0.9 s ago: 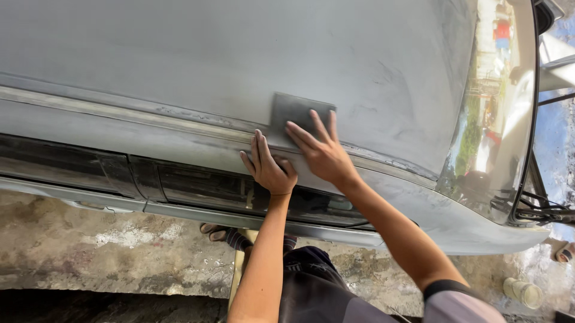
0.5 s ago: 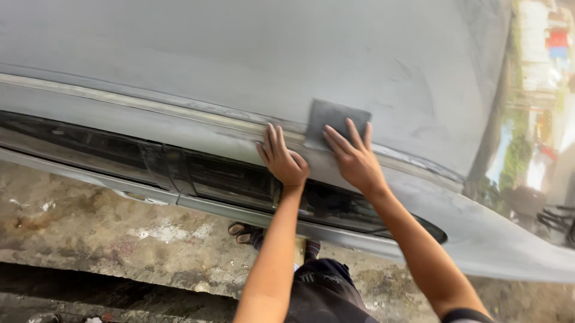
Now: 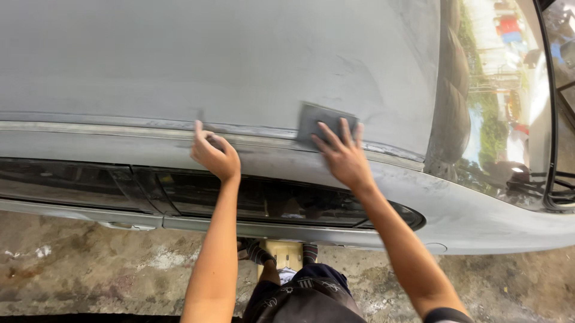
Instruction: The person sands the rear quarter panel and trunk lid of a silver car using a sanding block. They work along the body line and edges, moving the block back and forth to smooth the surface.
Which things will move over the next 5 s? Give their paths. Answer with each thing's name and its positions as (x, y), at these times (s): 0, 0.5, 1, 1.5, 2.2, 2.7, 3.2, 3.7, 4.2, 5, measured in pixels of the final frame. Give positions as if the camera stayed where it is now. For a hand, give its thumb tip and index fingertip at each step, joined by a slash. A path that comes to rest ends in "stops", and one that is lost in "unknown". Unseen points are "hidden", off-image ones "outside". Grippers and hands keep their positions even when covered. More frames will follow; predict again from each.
dark gray sanding pad: (327, 127) (328, 129) (250, 119) (260, 119) (246, 115) (226, 113) (233, 111) (230, 116) (208, 111) (241, 123)
left hand: (216, 126)/(193, 106) (209, 135)/(198, 111) (207, 133)/(194, 111) (203, 134)/(203, 124) (204, 139)/(199, 127) (173, 137)/(169, 126) (164, 134)/(163, 126) (160, 130)/(156, 122) (169, 132)/(161, 126) (161, 133)/(157, 124)
right hand: (319, 151)/(305, 130) (330, 155)/(314, 132) (262, 144)/(245, 123) (268, 143)/(251, 124) (268, 143)/(248, 126) (241, 142)/(223, 125) (235, 135)/(215, 118) (231, 137)/(211, 120) (221, 137)/(202, 119) (244, 146)/(222, 125)

